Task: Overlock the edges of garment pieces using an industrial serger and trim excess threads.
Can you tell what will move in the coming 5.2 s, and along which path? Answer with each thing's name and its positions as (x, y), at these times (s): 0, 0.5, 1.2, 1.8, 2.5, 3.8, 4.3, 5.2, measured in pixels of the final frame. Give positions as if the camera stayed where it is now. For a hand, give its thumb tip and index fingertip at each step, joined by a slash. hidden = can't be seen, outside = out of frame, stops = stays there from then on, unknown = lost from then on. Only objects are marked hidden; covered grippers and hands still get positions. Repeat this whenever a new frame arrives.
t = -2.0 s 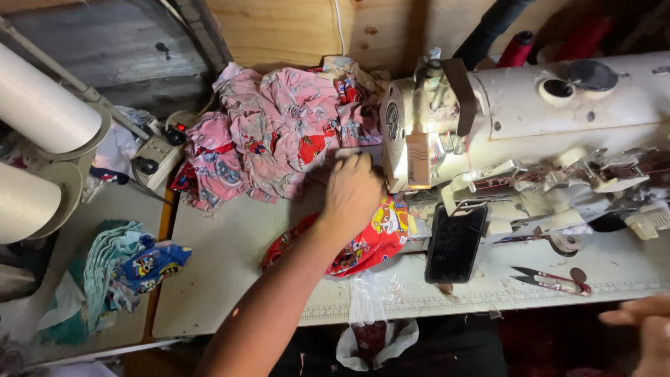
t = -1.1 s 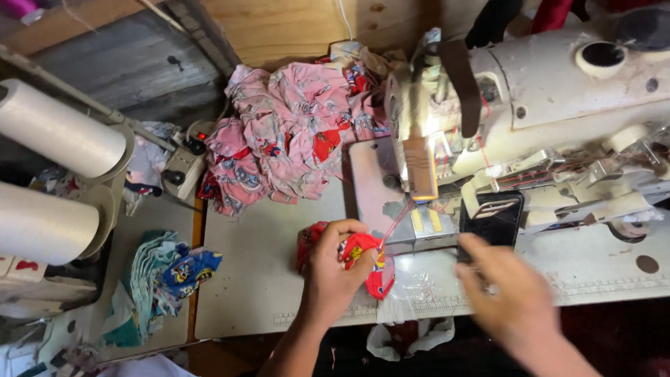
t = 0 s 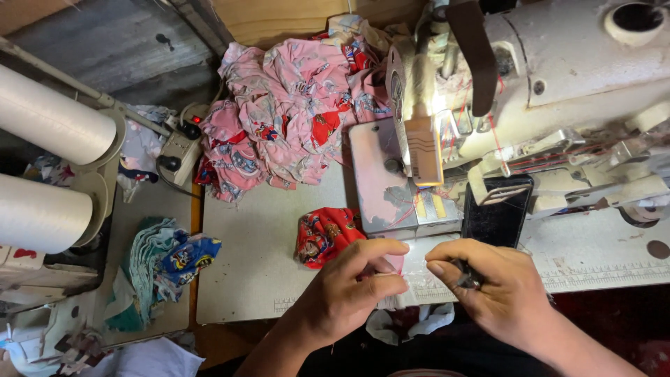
red cartoon-print garment: (330, 239) (332, 237) (329, 237) (334, 242) (334, 243) (332, 240) (347, 253) (361, 304)
red-handled thread snips: (466, 274) (449, 293) (437, 266) (423, 258) (424, 281) (425, 285) (527, 273) (622, 218)
left hand: (390, 276)/(397, 283) (396, 283)/(414, 285) (381, 275)/(393, 253) (376, 277)/(375, 250) (371, 263)/(371, 236) (379, 272)/(373, 243) (392, 328)/(389, 329) (347, 254)/(347, 235)
right hand: (432, 269)/(429, 265) (428, 273)/(423, 252) (421, 277)/(424, 270) (408, 284)/(411, 256) (414, 292)/(419, 269) (412, 290)/(418, 292) (495, 265)/(498, 254) (369, 264)/(360, 208)

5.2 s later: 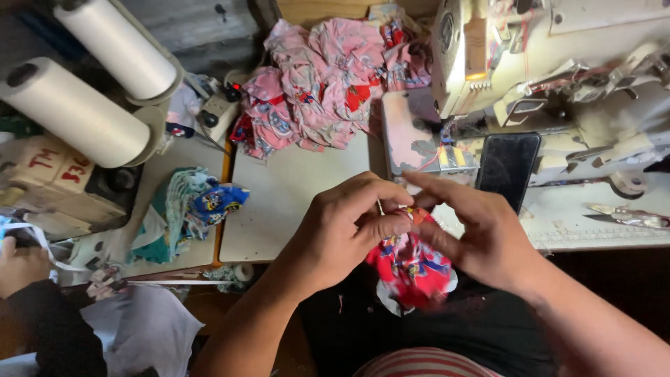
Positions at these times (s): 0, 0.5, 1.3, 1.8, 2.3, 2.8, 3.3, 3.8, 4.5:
red cartoon-print garment: (410, 264) (390, 281) (435, 290) (415, 210) (423, 224) (420, 221) (420, 217) (409, 185) (403, 233)
left hand: (403, 218)/(405, 202) (402, 230)/(391, 222) (382, 283)/(374, 272) (421, 155)/(416, 158) (435, 159)/(436, 156) (437, 152)/(435, 141) (431, 143)/(433, 125) (390, 201)/(373, 148) (331, 262)/(345, 228)
right hand: (418, 232)/(413, 183) (409, 264)/(401, 210) (489, 343)/(491, 334) (443, 253)/(442, 257) (462, 270)/(456, 268) (453, 263)/(449, 258) (451, 268)/(449, 263) (458, 218)/(447, 217) (465, 287)/(458, 277)

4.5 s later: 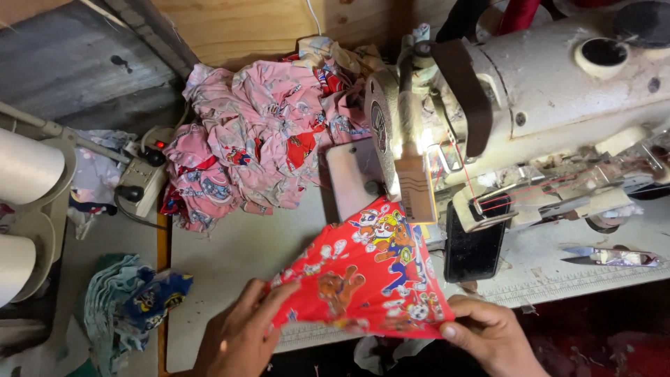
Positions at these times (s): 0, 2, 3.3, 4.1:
red cartoon-print garment: (366, 278) (353, 295) (332, 308) (337, 309)
left hand: (289, 329)/(300, 283) (257, 342)/(272, 339) (239, 336)/(262, 309) (279, 319)/(272, 317)
right hand: (441, 330)/(432, 318) (415, 304)/(412, 303) (418, 341)/(414, 325) (405, 289)/(401, 294)

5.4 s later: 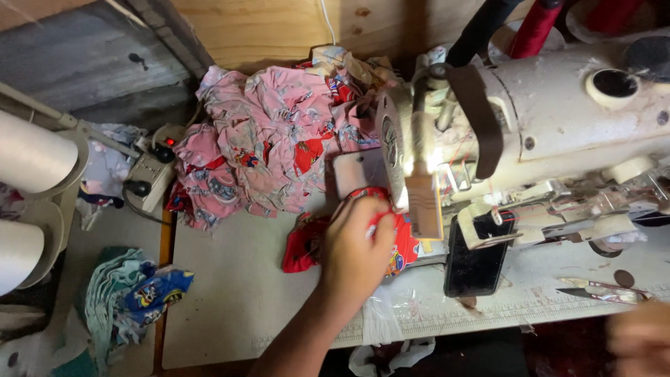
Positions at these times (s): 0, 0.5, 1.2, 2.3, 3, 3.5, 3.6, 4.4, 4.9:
red cartoon-print garment: (351, 236) (338, 225) (346, 227) (355, 259) (351, 265) (359, 268) (359, 267) (364, 267) (364, 265)
red-handled thread snips: (605, 292) (605, 292) (592, 271) (456, 267) (431, 293) (425, 308) (428, 308) (434, 319) (442, 315)
left hand: (385, 216)/(385, 210) (398, 187)/(389, 191) (379, 234)/(368, 234) (393, 289)/(388, 283) (396, 295)/(396, 294) (385, 317)/(385, 310) (385, 318)/(385, 312) (387, 325)/(385, 316) (391, 326)/(388, 319)
right hand: (619, 352)/(619, 359) (667, 310)/outside (591, 267)/(590, 250) (414, 261)/(420, 269) (412, 283)/(418, 263) (410, 304)/(416, 283) (409, 304)/(419, 284) (414, 306)/(426, 290) (417, 302)/(430, 284)

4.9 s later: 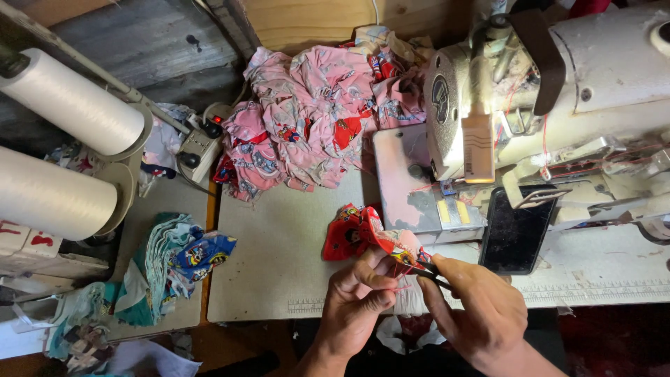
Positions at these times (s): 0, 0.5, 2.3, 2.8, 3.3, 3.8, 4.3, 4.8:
red-handled thread snips: (434, 275) (454, 274) (641, 259) stops
pink printed garment: hidden hidden hidden (254, 138) (182, 128) (386, 335) (476, 343) (458, 339)
left hand: (391, 296)/(390, 289) (384, 270)/(381, 274) (441, 280)/(443, 263) (242, 112)/(234, 104) (83, 76)/(85, 69) (353, 362)/(386, 353) (428, 352)/(422, 330) (388, 330)/(396, 305)
right hand: (420, 277)/(434, 260) (432, 264)/(430, 271) unknown

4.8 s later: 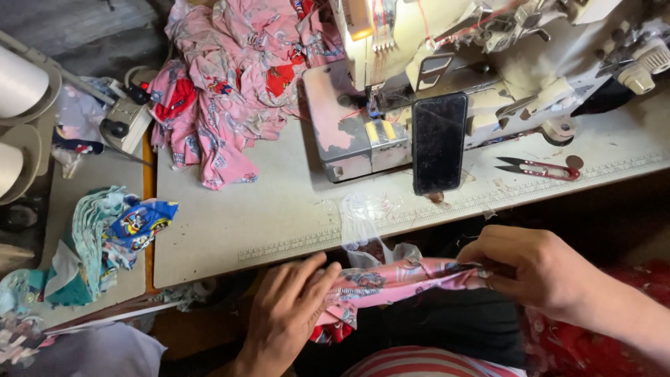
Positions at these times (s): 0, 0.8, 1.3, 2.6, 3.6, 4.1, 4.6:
red-handled thread snips: (538, 169) (538, 169) (538, 169) (494, 201) (541, 179) (535, 178) (535, 178)
pink printed garment: (393, 285) (376, 280) (408, 275) (285, 212) (278, 223) (279, 219) (292, 225)
left hand: (332, 290)/(333, 263) (332, 308)/(342, 297) (337, 323)/(343, 306) (376, 252)/(375, 252) (380, 273)/(380, 265) (398, 266)/(397, 259) (348, 281)/(351, 292)
right hand: (466, 278)/(462, 268) (450, 304)/(430, 293) (464, 280)/(458, 266) (499, 211)/(490, 201) (519, 194)/(524, 176) (400, 284)/(399, 282) (408, 267)/(406, 281)

